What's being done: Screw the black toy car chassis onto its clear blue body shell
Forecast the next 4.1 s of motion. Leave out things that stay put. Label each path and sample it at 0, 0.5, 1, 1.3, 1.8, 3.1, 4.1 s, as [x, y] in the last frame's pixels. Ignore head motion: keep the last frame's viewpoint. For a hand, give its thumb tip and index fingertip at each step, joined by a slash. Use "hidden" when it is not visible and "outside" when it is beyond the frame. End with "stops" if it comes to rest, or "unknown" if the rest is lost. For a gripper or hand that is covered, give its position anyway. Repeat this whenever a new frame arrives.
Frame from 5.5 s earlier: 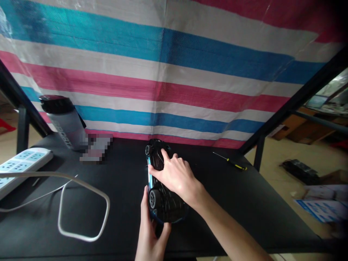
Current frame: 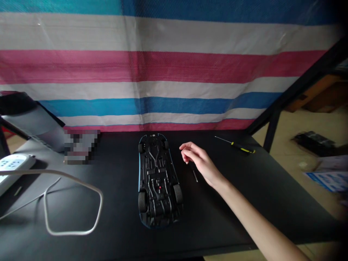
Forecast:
clear blue car body shell: [140, 180] [140, 180] [140, 180] [136, 188] [134, 187] stops
small black screwdriver: [193, 170] [193, 170] [189, 165] [185, 157] [189, 151] [170, 147] [169, 145]
right hand: [184, 150]/[180, 150] [186, 151]/[184, 149] [181, 155]/[179, 153] [184, 150]/[183, 145] [197, 144]/[192, 147] [169, 150]/[169, 151] [168, 151]/[166, 151]

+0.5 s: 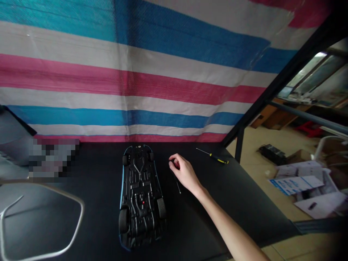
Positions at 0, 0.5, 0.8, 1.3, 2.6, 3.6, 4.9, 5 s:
clear blue car body shell: [122, 193] [122, 193] [119, 204] [116, 203] [114, 205] [114, 205] stops
small black screwdriver: [177, 181] [173, 178] [169, 169] [174, 164] [155, 160] [155, 158] [158, 163] [158, 162]
right hand: [171, 163]/[170, 162] [167, 168]/[165, 166] [169, 163]/[168, 158] [180, 157]/[177, 160] [155, 163]/[155, 164] stops

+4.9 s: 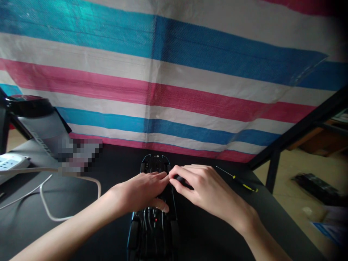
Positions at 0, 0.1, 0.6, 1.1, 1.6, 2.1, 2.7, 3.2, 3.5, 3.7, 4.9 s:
black toy car chassis: [153, 212] [154, 213] [154, 212] [154, 212] [154, 210] [154, 210] [155, 204] [158, 202] [167, 203] [169, 205] [165, 209]
clear blue car body shell: [133, 215] [133, 215] [133, 215] [133, 215] [133, 214] [133, 215] [137, 198] [139, 196] [148, 199] [149, 202] [148, 207]
small black screwdriver: [181, 180] [181, 178] [180, 178] [178, 181] [182, 175] [175, 170] [205, 177] [199, 178] [199, 177] [202, 179] [149, 191]
left hand: [171, 214]/[173, 184] [170, 214]/[173, 184] [172, 214]/[176, 183] [169, 214]/[171, 185] [170, 213]/[174, 181] [169, 214]/[174, 181] [138, 217]/[162, 179] [143, 216]/[163, 179] [154, 216]/[169, 179] [153, 184]/[158, 175] [146, 184]/[148, 167]
right hand: [174, 180]/[173, 182] [174, 180]/[172, 179] [178, 181]/[173, 175] [173, 182]/[162, 174] [179, 176]/[175, 176] [169, 171]/[169, 179] [199, 179]/[200, 181] [196, 183]/[195, 183] [195, 182]/[195, 182] [197, 184]/[197, 183] [153, 192]/[150, 190]

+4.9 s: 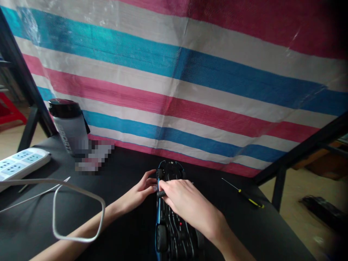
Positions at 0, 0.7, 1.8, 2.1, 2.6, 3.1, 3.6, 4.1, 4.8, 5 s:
small black screwdriver: [161, 194] [176, 174] [170, 180] [169, 180] [174, 184] [170, 187] [171, 188] [170, 187] stops
left hand: [158, 187]/[159, 172] [162, 193]/[161, 172] [161, 191]/[162, 172] [161, 192]/[164, 175] [164, 181]/[161, 165] [163, 185]/[164, 167] [163, 183]/[163, 168] [162, 183]/[162, 168] [162, 184]/[163, 173] [162, 183]/[163, 169]
right hand: [165, 195]/[161, 194] [173, 179]/[171, 179] [163, 183]/[161, 180] [165, 182]/[160, 180] [167, 184]/[161, 180] [162, 187]/[156, 183] [163, 187]/[158, 180] [163, 186]/[160, 187] [163, 184]/[159, 180] [163, 184]/[161, 181]

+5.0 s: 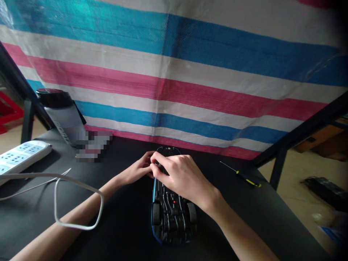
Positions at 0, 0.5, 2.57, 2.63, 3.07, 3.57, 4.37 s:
black toy car chassis: [171, 196] [167, 197] [159, 186] stops
clear blue car body shell: [154, 191] [150, 193] [142, 184] stops
small black screwdriver: [159, 167] [157, 168] [183, 198] stops
left hand: [157, 167]/[159, 155] [155, 166]/[156, 154] [150, 159]/[151, 149] [149, 159]/[151, 149] [149, 160]/[151, 150] [149, 160]/[150, 150] [143, 160]/[147, 159]
right hand: [154, 167]/[153, 165] [151, 169]/[144, 157] unknown

